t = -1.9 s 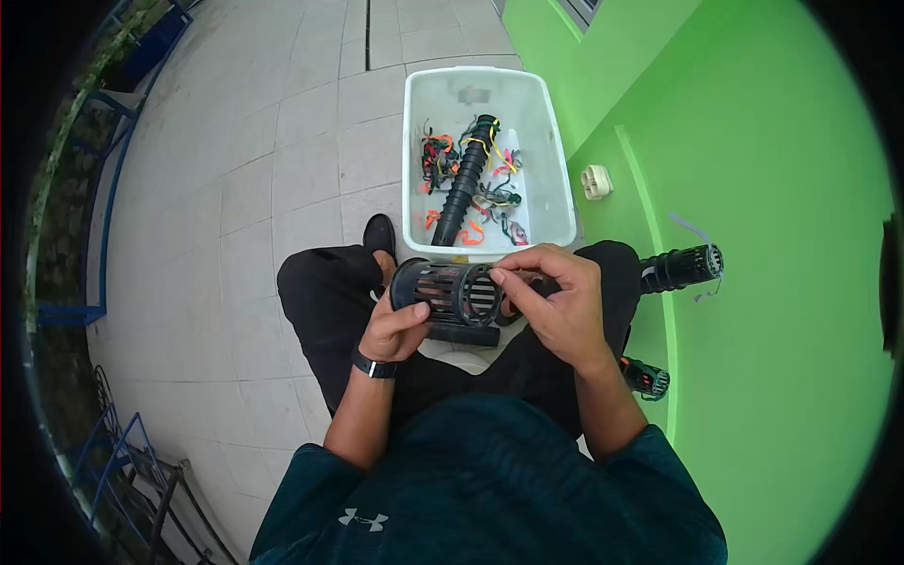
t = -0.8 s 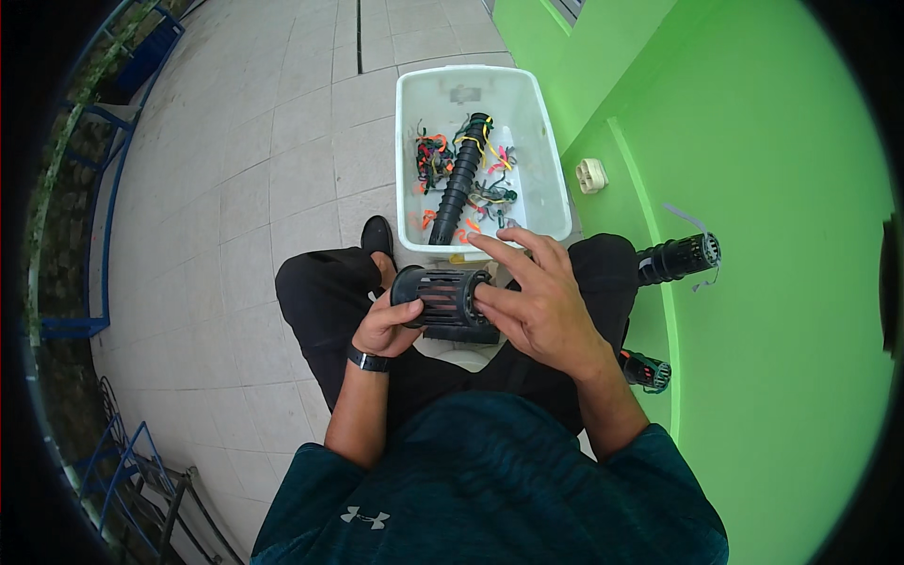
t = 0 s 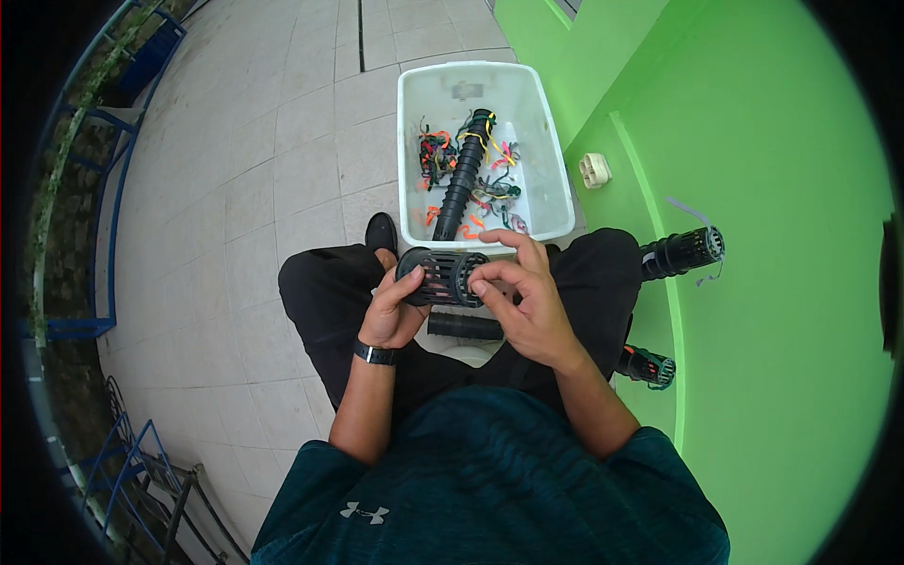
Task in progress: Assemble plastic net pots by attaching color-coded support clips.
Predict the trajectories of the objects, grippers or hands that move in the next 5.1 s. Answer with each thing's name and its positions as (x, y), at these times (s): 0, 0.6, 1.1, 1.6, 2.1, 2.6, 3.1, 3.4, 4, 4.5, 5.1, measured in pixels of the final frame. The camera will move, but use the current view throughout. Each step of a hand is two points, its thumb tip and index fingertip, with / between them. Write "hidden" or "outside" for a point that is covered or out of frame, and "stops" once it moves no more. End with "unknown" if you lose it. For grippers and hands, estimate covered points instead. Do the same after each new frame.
black slotted net pot: (442, 277) (445, 272) (482, 259) (692, 340) (677, 374) (665, 366) stops
tan fabric strip: (494, 284) (490, 295) (491, 290) (689, 323) (686, 361) (659, 355) (665, 362) (669, 366) (669, 366) (669, 366) hidden
black slotted net pot: hidden hidden hidden hidden hidden hidden hidden hidden (503, 277) (521, 254) (555, 235)
stack of black net pots: (465, 326) (465, 326) (465, 326) (465, 326) (465, 326) (465, 326) (467, 329) (451, 301) (447, 268) (458, 278) (452, 309)
left hand: (416, 265)/(434, 255) (421, 264)/(433, 254) (465, 274)/(456, 283) (487, 280)/(484, 273) (458, 296)/(453, 280) (447, 304)/(435, 309) (440, 332)/(430, 338) (420, 284)/(415, 287) (437, 276)/(383, 235) (460, 313)/(457, 272) (457, 330)/(441, 296)
right hand: (482, 282)/(479, 281) (459, 306)/(458, 298) (477, 296)/(493, 265) (698, 347)/(734, 333) (686, 376)/(704, 373) (664, 367)/(684, 363) (681, 344)/(702, 330) (595, 248)/(599, 232) (512, 256)/(526, 263) (525, 268)/(544, 214) (562, 262)/(590, 217)

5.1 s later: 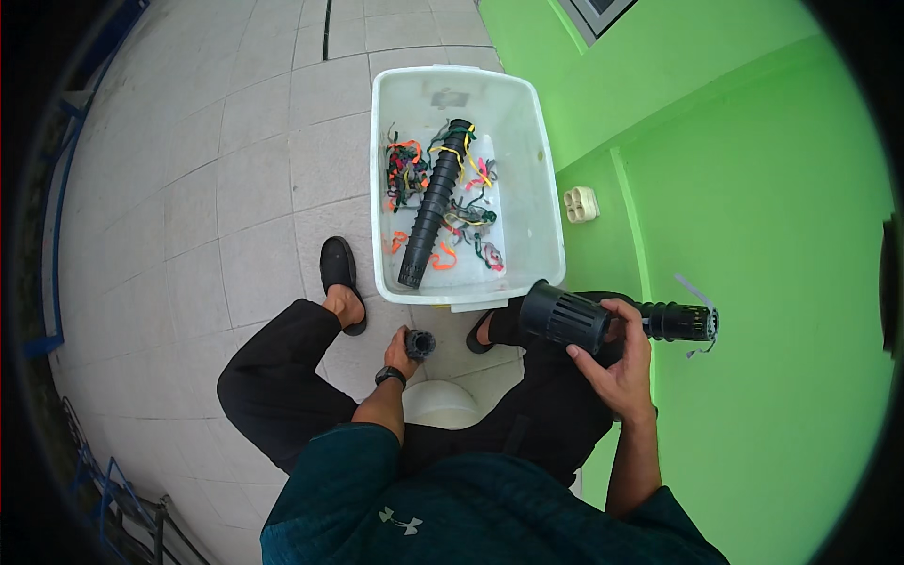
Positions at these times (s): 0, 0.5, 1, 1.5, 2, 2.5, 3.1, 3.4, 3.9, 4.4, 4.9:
black slotted net pot: (568, 318) (514, 198) (404, 160) (396, 135) (404, 120) (414, 205) (442, 171) (463, 137) (464, 122) (462, 130) (459, 132)
gray fabric strip: (492, 254) (492, 254) (492, 254) (494, 210) (497, 138) (535, 135) (530, 140) (520, 135) (530, 106) (547, 128) (532, 128)
left hand: (424, 361)/(405, 326) (361, 339)/(344, 333) (384, 161)/(373, 155) (380, 129)/(393, 130) (397, 112)/(408, 107) (446, 129)/(442, 147) (434, 106)/(447, 127) (430, 99)/(452, 121) (453, 116)/(459, 105) (455, 129)/(460, 112) (454, 144)/(463, 124)
right hand: (573, 348)/(608, 302) (529, 228)/(571, 178) (424, 194)/(431, 143) (464, 241)/(469, 238) (506, 148)/(496, 149) (540, 120)/(530, 137) (519, 135)/(508, 136) (509, 125)/(498, 123) (532, 109)/(522, 110) (516, 120)/(512, 119) (507, 130)/(509, 122)

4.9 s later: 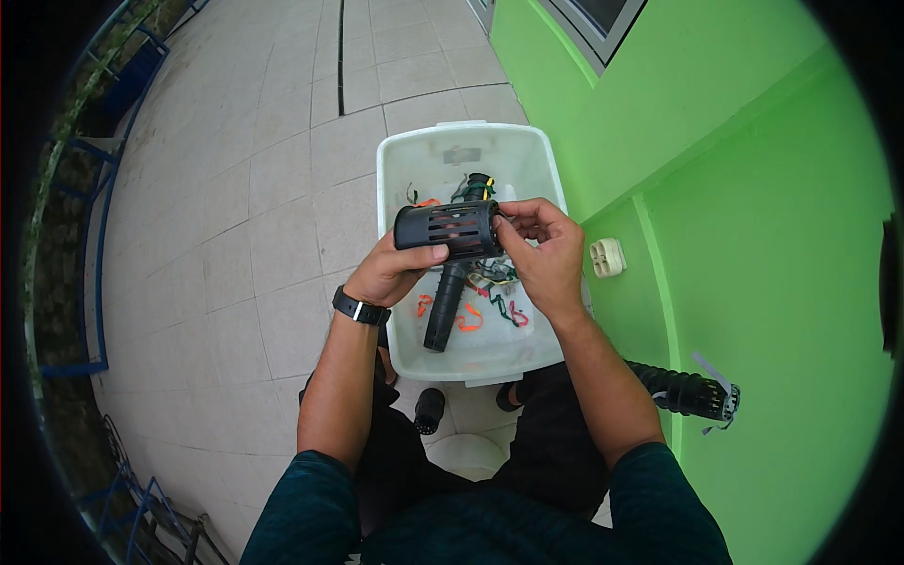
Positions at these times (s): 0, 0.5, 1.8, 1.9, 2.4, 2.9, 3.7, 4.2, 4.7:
black slotted net pot: (446, 230) (456, 241) (443, 230) (443, 227) (440, 227) (443, 228) (456, 360) (438, 447) (466, 457)
gray fabric strip: (517, 226) (513, 233) (508, 241) (509, 240) (498, 248) (487, 257) (531, 444) (536, 521) (556, 525)
left hand: (438, 250)/(454, 215) (431, 243)/(452, 217) (415, 208)/(442, 206) (417, 208)/(437, 204) (415, 209)/(431, 208) (421, 204)/(432, 202) (390, 325)/(411, 300) (376, 433)/(367, 382) (401, 439)/(402, 393)
right hand: (497, 222)/(500, 211) (486, 241)/(493, 210) (488, 244)/(483, 232) (484, 243)/(481, 229) (477, 233)/(461, 243) (459, 271)/(455, 254) (486, 423)/(472, 405) (493, 494)/(472, 475) (511, 506)/(501, 487)

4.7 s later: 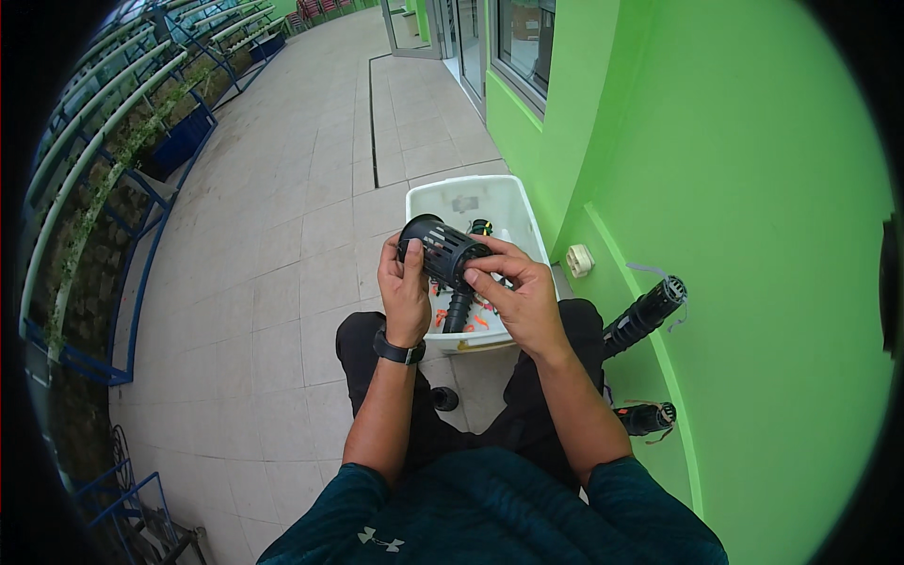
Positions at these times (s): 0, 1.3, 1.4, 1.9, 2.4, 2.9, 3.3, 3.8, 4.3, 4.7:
black slotted net pot: (444, 251) (444, 261) (445, 262) (452, 269) (484, 256) (496, 242) (494, 244) (501, 248) stops
gray fabric strip: (497, 280) (484, 290) (485, 290) (481, 302) (494, 302) (494, 293) stops
left hand: (411, 242)/(415, 233) (416, 250)/(419, 242) (416, 251)/(419, 243) (421, 260)/(426, 249) (468, 292)/(458, 284) (479, 285)/(473, 278) stops
right hand: (470, 278)/(464, 270) (462, 282)/(456, 277) (462, 282)/(456, 277) (458, 301)/(454, 293) (479, 298)/(487, 286) (485, 288)/(493, 278) stops

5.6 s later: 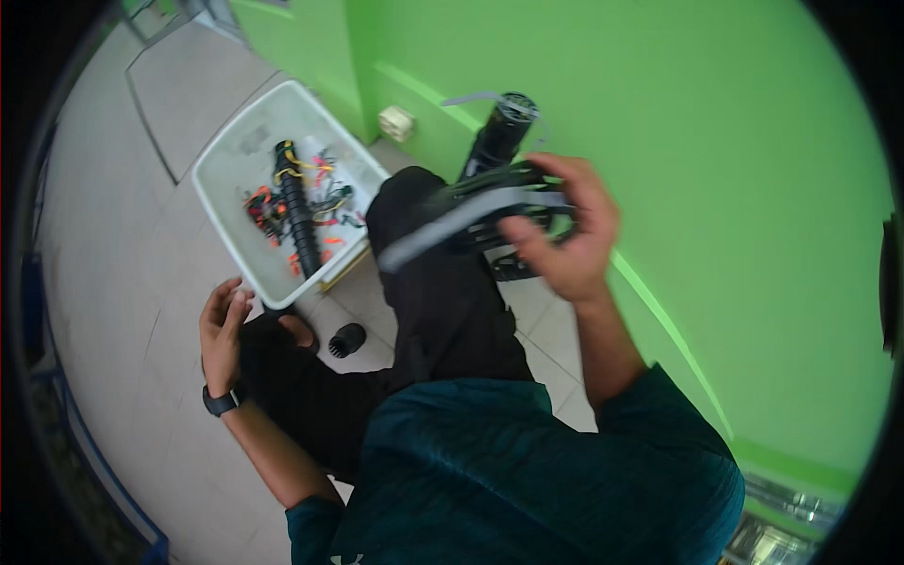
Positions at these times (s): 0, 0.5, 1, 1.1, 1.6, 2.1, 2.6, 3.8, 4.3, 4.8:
black slotted net pot: (511, 206) (576, 251) stops
gray fabric strip: (466, 219) (576, 241) (596, 245) stops
stack of black net pots: hidden hidden (368, 349) (384, 349) (343, 316) (381, 321) (372, 415) (400, 325) (386, 337) (342, 361)
left hand: (243, 290)/(244, 279) (342, 304)/(338, 302) (383, 344)/(364, 350) (389, 349)/(377, 354) (341, 361)/(301, 305) (380, 362)/(354, 313) (381, 412)/(370, 364) (402, 366)/(377, 340) (393, 369)/(367, 354) (355, 389)/(336, 361)
right hand: (504, 220)/(535, 164) (576, 250)/(599, 232) (485, 228)/(489, 191) (430, 234)/(424, 210) (316, 291)/(333, 264) (346, 331)/(350, 286) (459, 222)/(452, 177) (360, 339)/(350, 302) (346, 313)/(341, 279) (372, 259)/(344, 226)

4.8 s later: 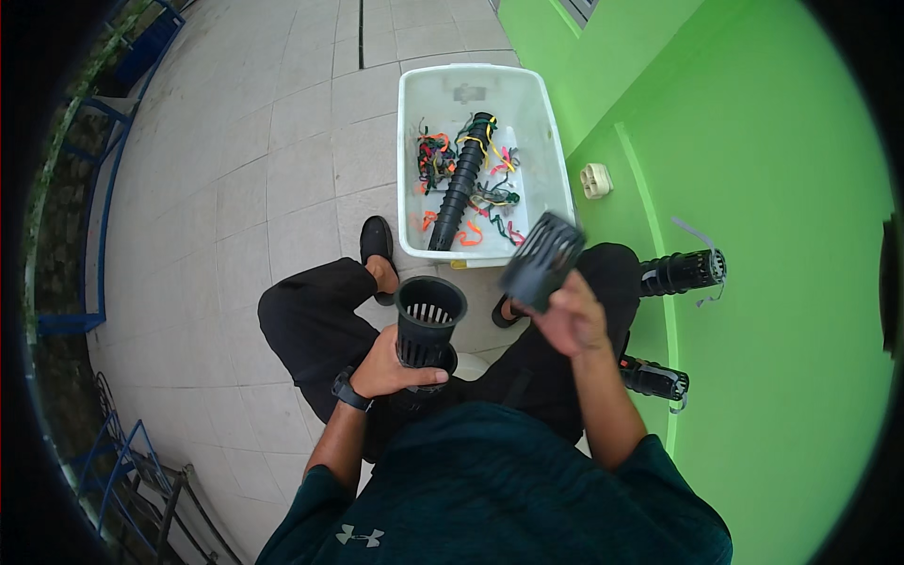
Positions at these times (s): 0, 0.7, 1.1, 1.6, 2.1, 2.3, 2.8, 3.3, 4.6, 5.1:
stack of black net pots: (427, 339) (312, 169) (326, 157) (333, 169) (268, 189) (273, 190) (312, 179) (278, 240) (328, 173) (275, 159)
black slotted net pot: (542, 261) (462, 305) (463, 282) stops
black slotted net pot: hidden (362, 199) (385, 179) (384, 209) (435, 306) (441, 297) (425, 292) (393, 282) (393, 282) hidden
black slotted net pot: hidden hidden hidden hidden (298, 191) (306, 201) (366, 196) (367, 252) (439, 296) hidden
black slotted net pot: hidden hidden hidden hidden hidden hidden hidden (297, 249) (369, 193) (387, 285)
left hand: (445, 379)/(440, 343) (259, 157)/(301, 146) (275, 146)/(322, 134) (305, 144)/(332, 134) (222, 181)/(263, 161) (223, 179)/(270, 157) (280, 175)/(303, 165) (261, 220)/(250, 220) (336, 143)/(331, 151) (298, 171)/(299, 179)
right hand: (557, 293)/(539, 243) (461, 313)/(470, 291) (444, 321)/(455, 305) (409, 194)/(392, 211) (437, 320)/(436, 297) (445, 309)/(442, 289) (397, 173)/(381, 197) (371, 246)/(396, 231) (444, 308)/(447, 295) (391, 298)/(409, 266)

